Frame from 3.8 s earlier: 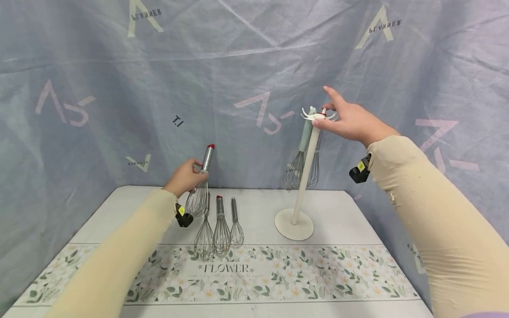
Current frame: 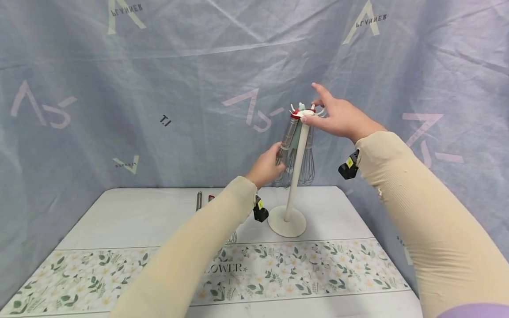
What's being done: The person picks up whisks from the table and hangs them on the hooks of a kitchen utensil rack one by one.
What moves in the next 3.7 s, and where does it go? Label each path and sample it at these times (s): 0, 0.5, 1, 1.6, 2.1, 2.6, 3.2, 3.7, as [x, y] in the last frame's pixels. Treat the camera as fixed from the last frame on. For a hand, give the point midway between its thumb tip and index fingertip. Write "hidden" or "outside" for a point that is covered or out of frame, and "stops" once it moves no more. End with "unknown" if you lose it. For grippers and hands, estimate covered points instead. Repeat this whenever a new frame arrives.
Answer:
large steel whisk with red cap: [284, 149] [309, 154] stops
left hand: [284, 153] [269, 153] [225, 176] [185, 200] [178, 206] [177, 206] [185, 209] [196, 211]

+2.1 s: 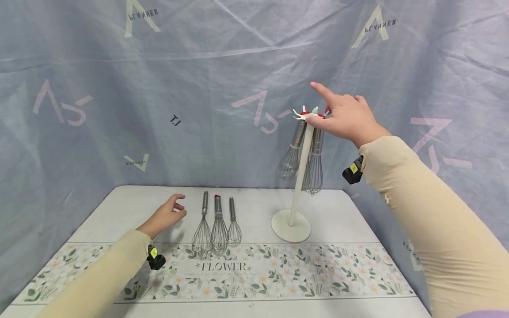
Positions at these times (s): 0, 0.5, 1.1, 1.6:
left hand: [186, 203] [185, 203] [193, 206] [202, 209]

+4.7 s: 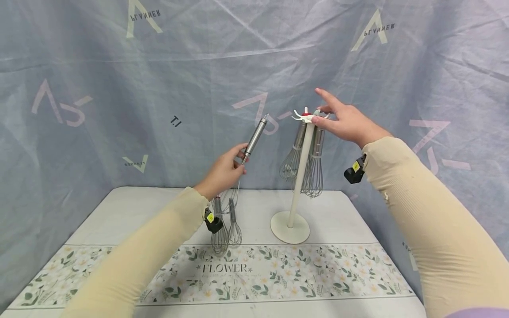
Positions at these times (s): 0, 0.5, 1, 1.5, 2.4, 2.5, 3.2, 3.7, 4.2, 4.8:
long steel whisk with hanging loop: [243, 163] [257, 161] [262, 158] [273, 163] [284, 164] [290, 162] stops
left hand: [247, 154] [258, 153] [268, 155] [275, 158] [282, 188] [281, 189] [251, 195] [221, 209] [214, 214] [212, 217]

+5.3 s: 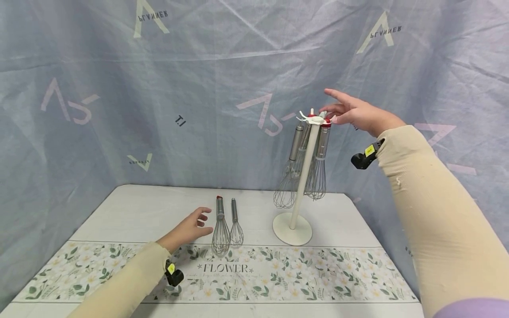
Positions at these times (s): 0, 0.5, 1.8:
left hand: [213, 220] [210, 221] [223, 221]

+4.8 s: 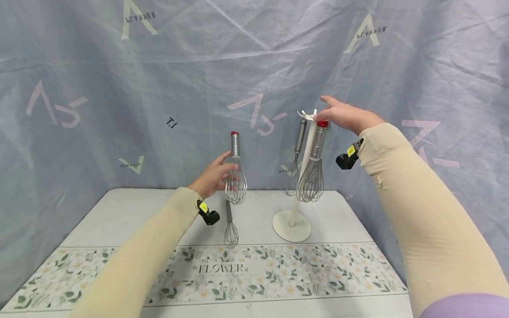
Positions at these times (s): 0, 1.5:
medium steel whisk with red cap: [235, 167] [270, 144]
left hand: [235, 158] [275, 141]

